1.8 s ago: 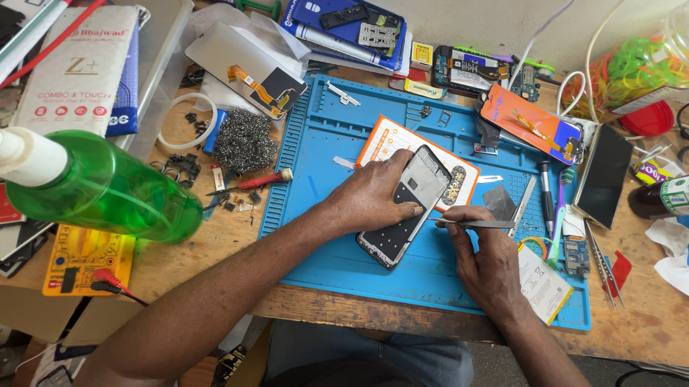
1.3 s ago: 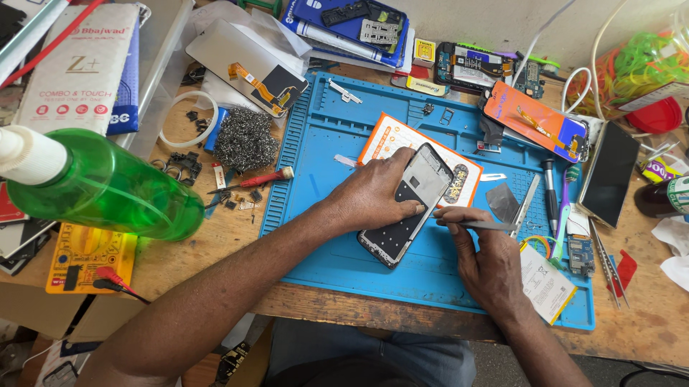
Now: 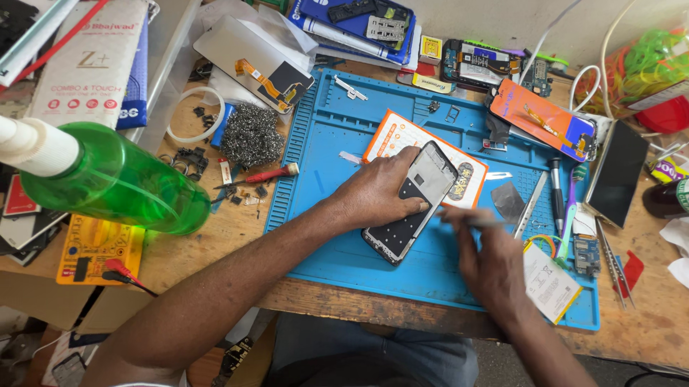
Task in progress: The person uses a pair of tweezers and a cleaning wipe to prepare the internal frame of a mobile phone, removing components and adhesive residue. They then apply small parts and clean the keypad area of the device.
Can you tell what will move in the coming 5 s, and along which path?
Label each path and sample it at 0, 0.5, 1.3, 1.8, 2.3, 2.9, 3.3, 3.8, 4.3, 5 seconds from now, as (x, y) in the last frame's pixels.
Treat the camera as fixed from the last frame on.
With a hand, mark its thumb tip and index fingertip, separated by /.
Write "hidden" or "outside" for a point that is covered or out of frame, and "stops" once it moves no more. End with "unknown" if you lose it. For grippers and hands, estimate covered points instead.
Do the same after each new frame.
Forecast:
slim steel tweezers: (474, 221) (461, 245) (459, 235) (450, 246) (429, 269) (463, 206) (471, 222) (478, 195) (495, 198) (456, 251)
right hand: (455, 222)/(456, 212) (442, 237)/(443, 229) (434, 248)/(433, 240) (432, 257)/(428, 248) (424, 256)/(423, 245) (446, 222)/(446, 212) (460, 212)/(458, 203) (461, 200)/(466, 191) (471, 190)/(475, 185) (441, 238)/(442, 225)

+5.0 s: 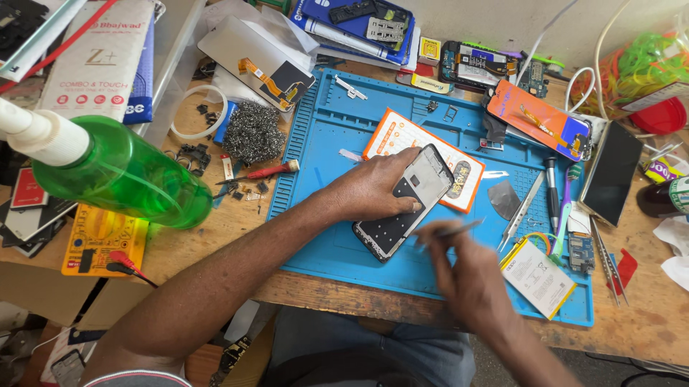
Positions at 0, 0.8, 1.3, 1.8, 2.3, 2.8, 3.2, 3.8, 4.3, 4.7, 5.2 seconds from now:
phone mid-frame: (405, 202) (410, 195) (411, 180) (411, 181) (413, 180) (428, 174) (429, 179) (423, 180) stops
slim steel tweezers: (450, 233) (506, 245) stops
broad long steel tweezers: (521, 211) (525, 220) (560, 217) (535, 263) (513, 298) (509, 264) (513, 300) (509, 299) (490, 308) (476, 316) (478, 316)
left hand: (417, 209)/(416, 150) (417, 196)/(410, 129) (419, 191)/(422, 154) (417, 196)/(422, 158) (418, 198)/(424, 173) (428, 207)/(420, 209) (429, 213)/(419, 191) (426, 216)/(427, 193) stops
right hand: (439, 233)/(439, 221) (519, 220)/(536, 194) (548, 225)/(549, 196) (497, 259)/(507, 235) (467, 274)/(476, 259) (470, 243)/(469, 226) (466, 268)/(473, 254) (459, 272)/(466, 259) (449, 279)/(456, 262) stops

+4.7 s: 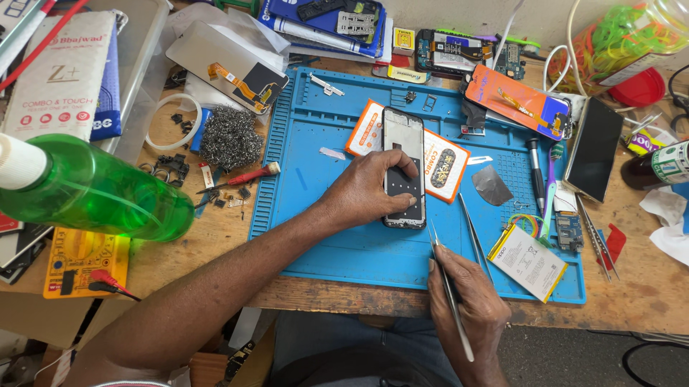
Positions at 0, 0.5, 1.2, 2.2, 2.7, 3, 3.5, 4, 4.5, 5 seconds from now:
broad long steel tweezers: (451, 295) (455, 296) (453, 271) (456, 241) (457, 201) (453, 187) (455, 190) (456, 189) (453, 183) (484, 179)
left hand: (410, 204)/(409, 179) (410, 204)/(408, 179) (410, 203)/(409, 178) (412, 203)/(414, 162) (412, 204)/(416, 161) (414, 205)/(416, 162) (414, 205)/(417, 163) (414, 204)/(417, 163) stops
right hand: (432, 267)/(439, 250) (434, 265)/(441, 249) (434, 244)/(439, 228) (434, 213)/(440, 194) (437, 183)/(441, 164) (435, 172)/(438, 156) (434, 170)/(440, 156) (436, 168)/(442, 154) (434, 162)/(440, 150) (458, 158)/(464, 141)

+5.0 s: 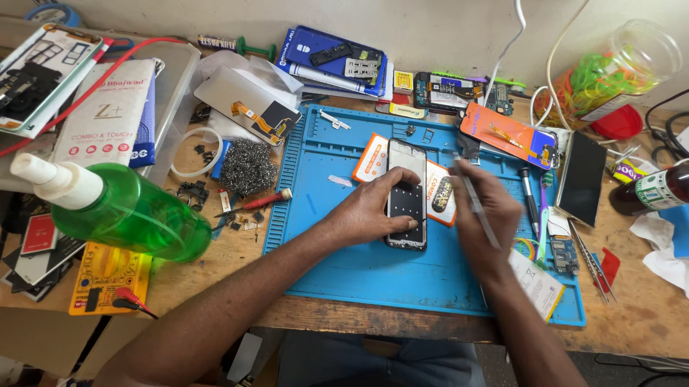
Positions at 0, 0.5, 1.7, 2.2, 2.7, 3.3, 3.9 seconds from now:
phone mid-frame: (407, 195) (404, 195) (409, 188) (410, 199) (401, 205) stops
broad long steel tweezers: (476, 204) (514, 223) (515, 234) stops
purple and green toothbrush: (544, 217) (544, 217) (544, 217) (545, 219) (499, 256) (488, 276) (475, 279)
left hand: (414, 226)/(416, 186) (409, 219)/(411, 186) (416, 211)/(415, 190) (413, 228)/(420, 194) (403, 238)/(414, 197) stops
right hand: (452, 186)/(456, 170) (516, 233)/(537, 251) (617, 266)/(622, 254) (536, 234)/(553, 217) (512, 279)/(505, 241) (492, 298)/(472, 253) (486, 306)/(461, 259)

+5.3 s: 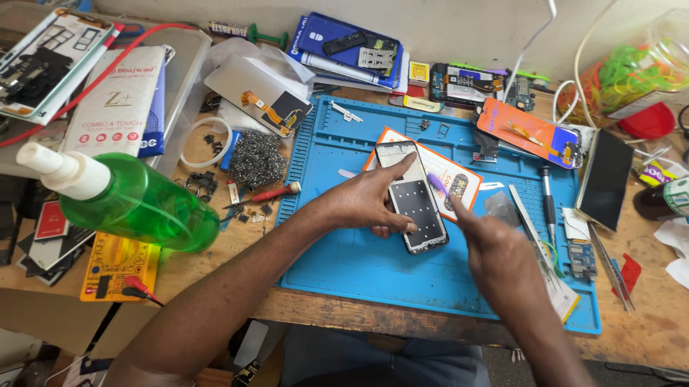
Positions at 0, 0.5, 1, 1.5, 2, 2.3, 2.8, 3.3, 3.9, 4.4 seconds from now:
phone mid-frame: (411, 197) (411, 199) (414, 199) (386, 220) stops
purple and green toothbrush: (458, 209) (441, 182) (453, 157) (485, 229) (474, 252) (477, 250) (478, 235) (480, 261) (476, 237) (462, 240)
left hand: (409, 230)/(406, 151) (407, 230)/(407, 153) (407, 228)/(414, 156) (388, 218)/(416, 173) (393, 217)/(411, 182) stops
right hand: (463, 221)/(450, 188) (449, 191)/(436, 162) (455, 179)/(446, 146) (491, 252)/(481, 213) (484, 272)/(466, 233) (488, 273)/(471, 236) (494, 268)/(473, 233) (485, 286)/(466, 246) (485, 268)/(468, 230) (482, 262)/(467, 226)

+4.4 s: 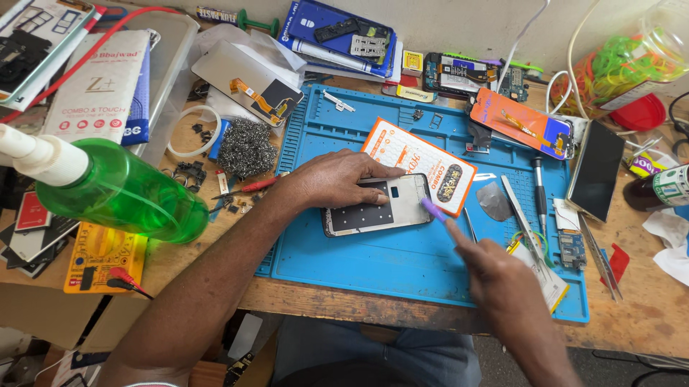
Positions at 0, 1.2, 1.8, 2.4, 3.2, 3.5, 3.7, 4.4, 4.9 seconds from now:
purple and green toothbrush: (454, 230) (462, 201) (470, 231) (463, 221) (459, 233) (455, 230) (456, 229) (461, 244) (488, 244)
left hand: (385, 206)/(402, 172) (383, 206)/(401, 172) (384, 208)/(402, 174) (385, 208)/(401, 175) (384, 207)/(401, 173) (384, 208)/(400, 174) (383, 207)/(400, 174) (384, 207)/(401, 173) (386, 249)/(418, 205)
right hand: (474, 251)/(459, 216) (463, 230)/(456, 193) (465, 256)/(456, 218) (433, 234)/(434, 199) (443, 247)/(437, 222) (430, 242)/(430, 206) (432, 247)/(434, 211) (456, 246)/(464, 214) (480, 247)/(470, 215)

